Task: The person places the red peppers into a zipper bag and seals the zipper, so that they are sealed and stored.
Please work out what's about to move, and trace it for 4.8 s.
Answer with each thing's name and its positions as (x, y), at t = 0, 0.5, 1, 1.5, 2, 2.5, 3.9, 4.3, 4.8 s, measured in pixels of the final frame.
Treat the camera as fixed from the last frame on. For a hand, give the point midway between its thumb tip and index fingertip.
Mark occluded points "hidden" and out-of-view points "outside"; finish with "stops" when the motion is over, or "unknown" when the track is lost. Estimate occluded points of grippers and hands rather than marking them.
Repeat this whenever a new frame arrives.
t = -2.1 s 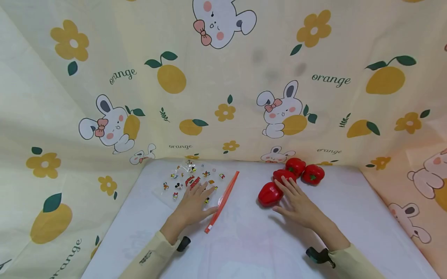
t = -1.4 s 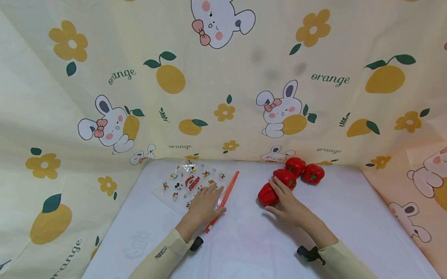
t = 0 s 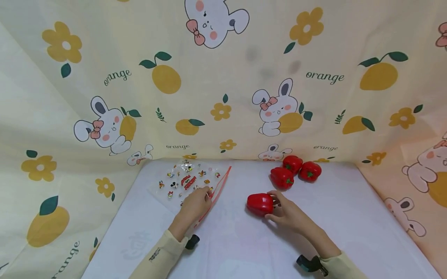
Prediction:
red bell pepper: (261, 204) (248, 202) (238, 195) (232, 191) (233, 193) (232, 194) (214, 187) stops
right hand: (271, 205) (258, 203) (248, 195) (241, 192) (243, 193) (242, 195) (229, 190) (235, 190) (249, 189)

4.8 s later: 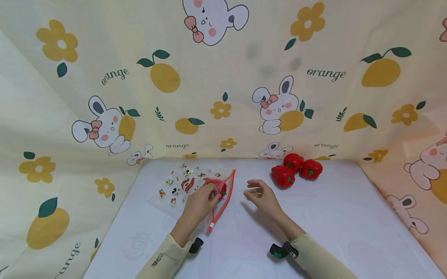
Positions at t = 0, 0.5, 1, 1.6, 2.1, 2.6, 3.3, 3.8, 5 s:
red bell pepper: (283, 177) (283, 177) (283, 177) (283, 177) (283, 177) (279, 179) (264, 186) (254, 192) (236, 201)
right hand: (250, 188) (268, 184) (284, 179) (292, 175) (291, 175) (287, 178) (274, 186) (265, 193) (246, 202)

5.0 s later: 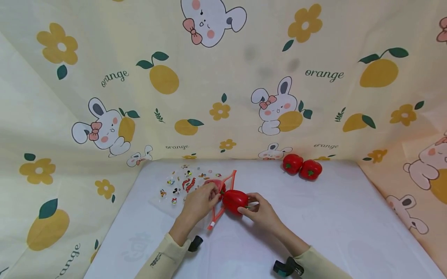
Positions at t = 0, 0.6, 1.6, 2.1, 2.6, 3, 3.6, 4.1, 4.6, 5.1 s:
red bell pepper: (235, 201) (232, 199) (226, 193) (224, 187) (221, 183) (220, 182) (217, 182) stops
left hand: (223, 196) (225, 197) (225, 197) (226, 197) (227, 197) (228, 198) (227, 198) (225, 202) (225, 205) (226, 206)
right hand: (246, 202) (243, 199) (237, 195) (234, 190) (233, 186) (232, 186) (232, 187) (242, 190) (263, 187) (287, 181)

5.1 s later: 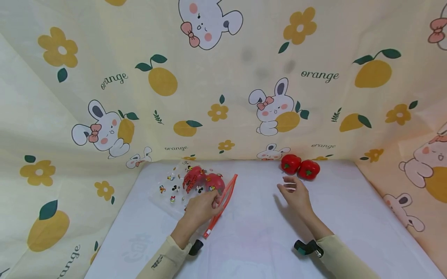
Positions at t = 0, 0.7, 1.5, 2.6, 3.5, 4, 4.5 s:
red bell pepper: (309, 170) (309, 170) (309, 168) (311, 174) (297, 182) (281, 185) (265, 189)
right hand: (285, 181) (306, 171) (313, 165) (317, 171) (304, 179) (291, 183) (275, 188)

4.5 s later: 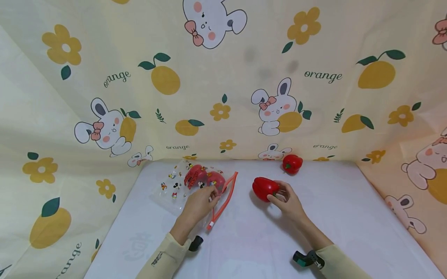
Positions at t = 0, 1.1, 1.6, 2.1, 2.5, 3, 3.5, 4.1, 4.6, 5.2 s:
red bell pepper: (266, 189) (239, 198) (230, 201) (226, 202) (224, 202) (222, 202) (220, 201) (218, 199) (216, 196) hidden
right hand: (276, 188) (251, 198) (242, 200) (237, 200) (234, 200) (236, 201) (231, 199) (226, 197) (224, 196) (241, 193)

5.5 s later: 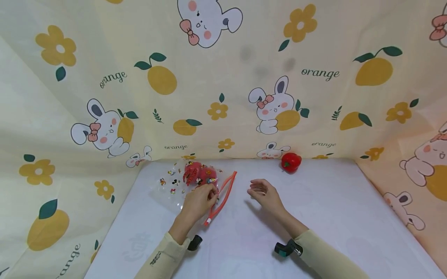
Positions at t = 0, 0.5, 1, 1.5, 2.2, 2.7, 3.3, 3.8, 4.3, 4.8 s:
red bell pepper: (291, 162) (291, 162) (291, 162) (291, 161) (290, 162) (287, 164) (274, 173) (263, 180) (251, 186) (240, 192)
right hand: (254, 187) (278, 172) (291, 164) (294, 159) (291, 162) (290, 164) (278, 172) (268, 179) (257, 187) (249, 192)

